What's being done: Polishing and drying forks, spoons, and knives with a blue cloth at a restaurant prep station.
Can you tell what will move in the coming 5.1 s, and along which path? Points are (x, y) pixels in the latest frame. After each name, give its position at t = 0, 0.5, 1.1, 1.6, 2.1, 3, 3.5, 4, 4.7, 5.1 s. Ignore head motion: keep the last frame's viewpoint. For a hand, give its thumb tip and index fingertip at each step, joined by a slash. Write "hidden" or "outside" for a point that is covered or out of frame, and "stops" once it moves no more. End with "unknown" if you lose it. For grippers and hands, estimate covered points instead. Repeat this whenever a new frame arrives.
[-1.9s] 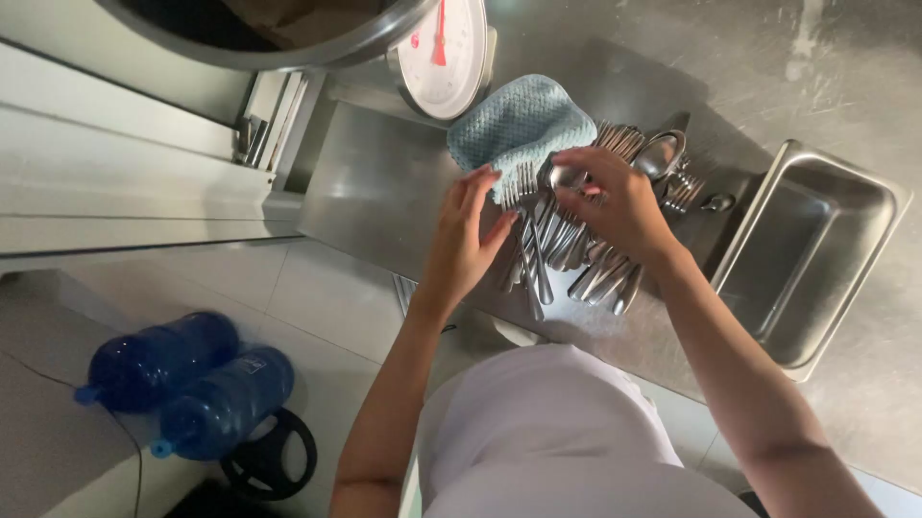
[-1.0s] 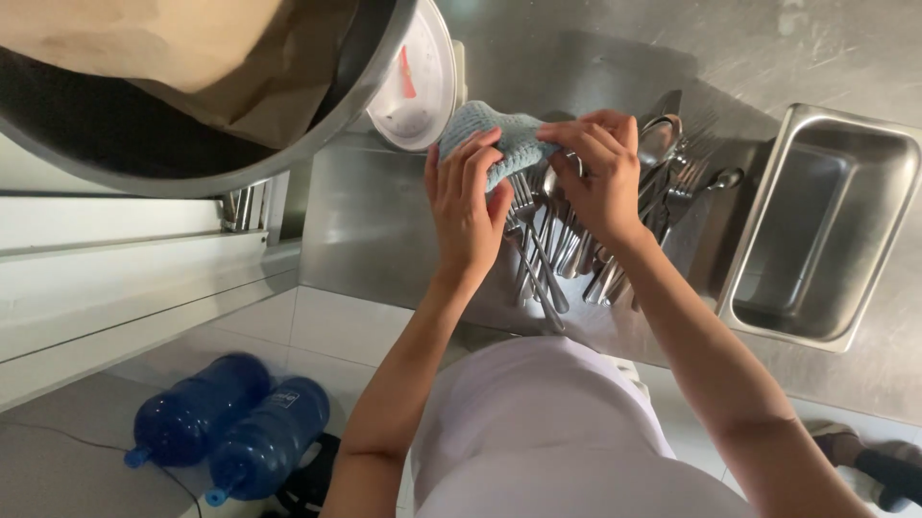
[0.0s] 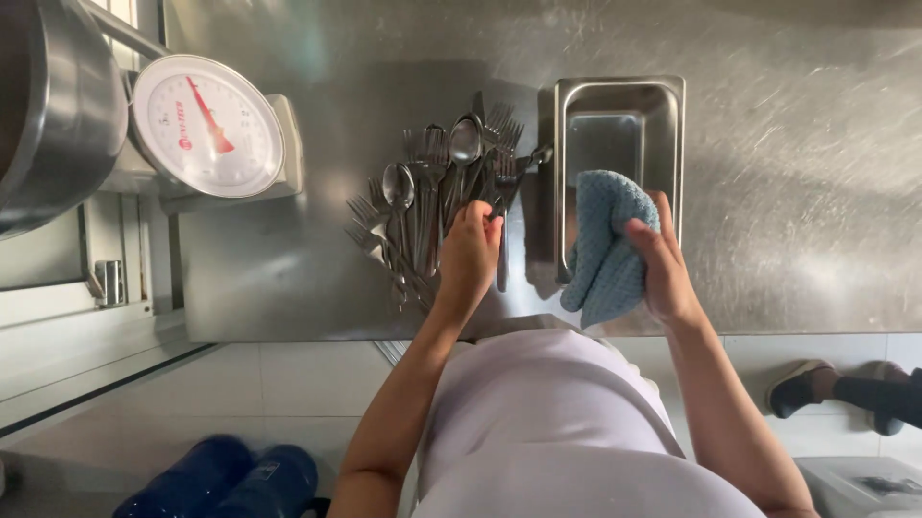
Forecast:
blue knitted cloth: (609, 245) (594, 209) (596, 180) (609, 179) (552, 182) (564, 161) (560, 183) (555, 182) (595, 153) (580, 215)
steel fork: (503, 219) (508, 210) (529, 200) (529, 212) (533, 211) (546, 205) (534, 214) (530, 219) (533, 204) (553, 203)
left hand: (500, 218)/(488, 213) (503, 215)/(501, 211) (534, 191)/(529, 189) (530, 216)/(534, 196) (527, 222)/(547, 207) (543, 216)/(555, 210) (528, 221)/(545, 205) (521, 238)/(543, 220) (527, 218)/(535, 221) (542, 223)/(543, 210)
right hand: (634, 221)/(621, 201) (606, 192)/(597, 178) (576, 208)/(598, 135) (588, 192)/(616, 131) (565, 199)/(546, 179) (567, 189)/(559, 164) (565, 205)/(558, 177) (565, 212)/(552, 195) (600, 145)/(603, 114) (571, 178)/(564, 159)

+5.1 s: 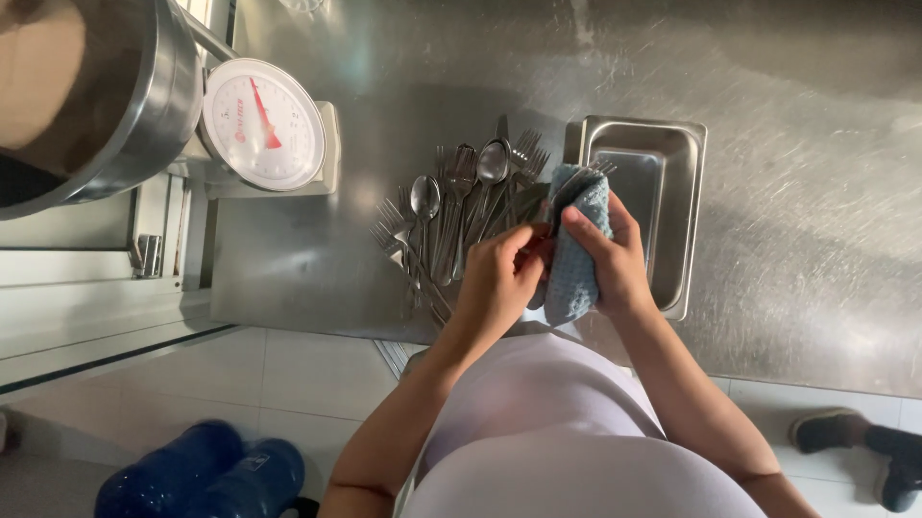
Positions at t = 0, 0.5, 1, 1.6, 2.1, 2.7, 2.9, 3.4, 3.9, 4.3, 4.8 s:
blue knitted cloth: (575, 248) (592, 238) (589, 236) (558, 196) (582, 182) (606, 198) (622, 220) (653, 229) (612, 220) (584, 202) (593, 197)
rectangular steel pan: (637, 216) (637, 216) (637, 216) (637, 216) (637, 216) (637, 216) (637, 216) (640, 215) (607, 224) (584, 222) (580, 219)
steel fork: (547, 235) (563, 251) (553, 259) (525, 249) (538, 250) (550, 258) (562, 261) (599, 241) (562, 228) (541, 226) (547, 220)
left hand: (540, 250)/(543, 238) (551, 269)/(558, 263) (550, 279)/(545, 290) (529, 259)/(525, 273) (540, 260)/(546, 272) (557, 263)/(555, 270) (550, 270)/(557, 262) (596, 283)/(594, 220) (552, 291)/(550, 231) (536, 287)/(530, 233) (549, 269)/(537, 222)
right hand: (570, 212)/(567, 194) (588, 193)/(583, 193) (578, 196)/(575, 184) (560, 210)/(558, 181) (575, 198)/(578, 173) (591, 214)/(602, 181) (619, 228)/(622, 195) (652, 225)/(665, 197) (604, 219)/(614, 192) (581, 208)/(583, 179) (588, 199)/(592, 171)

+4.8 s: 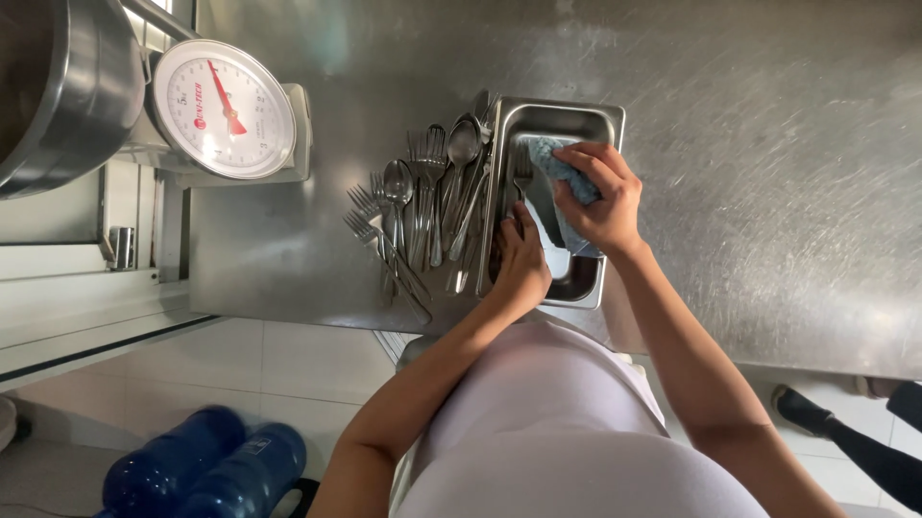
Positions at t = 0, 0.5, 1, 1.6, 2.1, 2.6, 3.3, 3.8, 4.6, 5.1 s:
blue knitted cloth: (565, 180) (556, 196) (531, 229) (496, 232) (499, 222) (505, 185) (531, 191) (549, 183) (571, 166) (539, 176)
steel fork: hidden hidden hidden (422, 203) (442, 216) (480, 223) (505, 233) (502, 236) (502, 218) (522, 219)
left hand: (531, 254)/(517, 206) (554, 262)/(523, 205) (506, 265)/(491, 225) (421, 213)/(411, 205) (444, 218)/(442, 217) (477, 231)/(494, 235) (495, 246)/(513, 247) (492, 248)/(510, 251) (485, 247)/(502, 237) (509, 238)/(529, 222)
right hand: (561, 182)/(562, 152) (553, 198)/(552, 165) (522, 207)/(520, 176) (499, 196)/(500, 173) (501, 197)/(509, 170) (503, 206)/(496, 179) (527, 215)/(519, 193) (548, 203)/(544, 179) (572, 173)/(578, 148) (546, 199)/(542, 174)

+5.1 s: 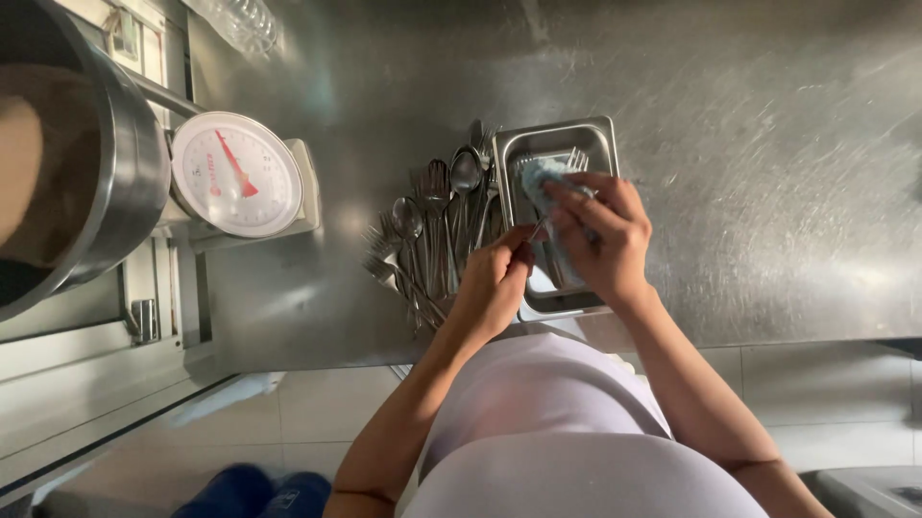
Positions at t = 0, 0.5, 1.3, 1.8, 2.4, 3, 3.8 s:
blue knitted cloth: (550, 187) (561, 192) (601, 176) (615, 182) (561, 198) (568, 262) (623, 236)
steel fork: (536, 230) (532, 224) (557, 225) (522, 205) (539, 227) (556, 199) (538, 193)
left hand: (526, 250)/(543, 232) (517, 251)/(534, 231) (541, 244)/(553, 228) (510, 230)/(516, 210) (529, 251)/(548, 228) (537, 228)/(547, 207) (538, 188)/(540, 195)
right hand: (560, 209)/(553, 185) (558, 208)/(557, 181) (600, 196)/(600, 171) (610, 185)/(619, 166) (577, 217)/(567, 191) (545, 230)/(549, 203) (619, 195)/(625, 185)

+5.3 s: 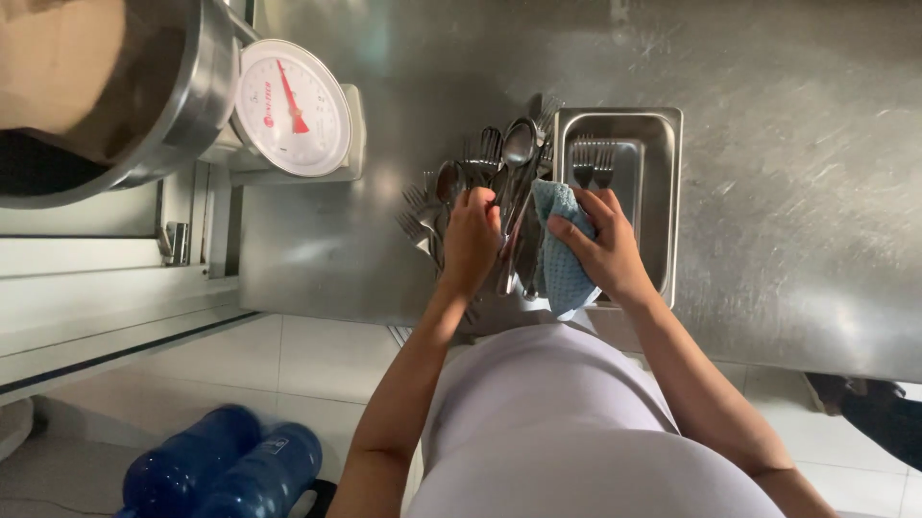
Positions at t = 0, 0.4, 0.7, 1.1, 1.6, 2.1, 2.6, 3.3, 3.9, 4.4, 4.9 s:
blue knitted cloth: (565, 248) (571, 227) (574, 217) (573, 213) (568, 182) (581, 170) (601, 164) (650, 164) (582, 174) (594, 198) (598, 197)
steel fork: (478, 216) (492, 218) (497, 211) (500, 196) (546, 200) (563, 210) (567, 221) (550, 212) (555, 206) (567, 192) (572, 174)
left hand: (493, 207)/(487, 196) (504, 204)/(486, 190) (502, 202)/(487, 201) (502, 200)/(497, 200) (552, 206)/(552, 216) (559, 224)/(570, 230) (564, 230)/(574, 241) (545, 218)/(560, 196) (541, 228)/(562, 202) (547, 220)/(572, 178) (585, 187)/(563, 186)
right hand: (554, 223)/(564, 191) (561, 199)/(569, 166) (563, 192)/(572, 161) (563, 188)/(576, 153) (565, 192)/(567, 160) (586, 197)/(570, 165) (609, 184)/(594, 153) (657, 164)/(662, 137) (582, 197)/(568, 178) (577, 186)/(617, 150) (579, 184)/(594, 141)

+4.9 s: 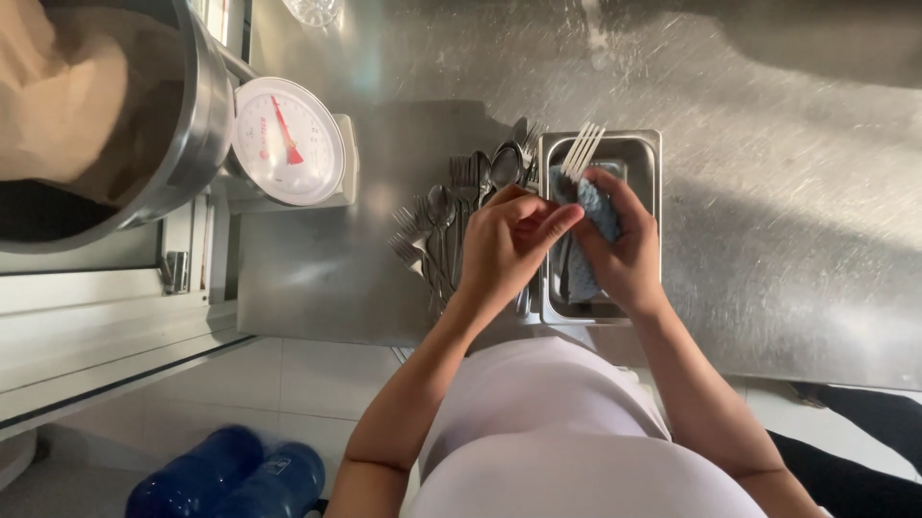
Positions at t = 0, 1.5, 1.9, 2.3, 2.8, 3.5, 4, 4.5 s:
blue knitted cloth: (594, 230) (905, 242) outside outside outside outside (905, 266) outside
steel fork: (568, 209) (889, 171) outside outside outside outside (897, 202) outside
left hand: (580, 223)/(559, 221) outside/(910, 155) outside outside outside outside (909, 242)/(887, 235) (871, 271)/(911, 245)
right hand: (575, 217)/(587, 177) (865, 227)/(883, 189) outside outside outside outside (915, 231)/(913, 206) outside

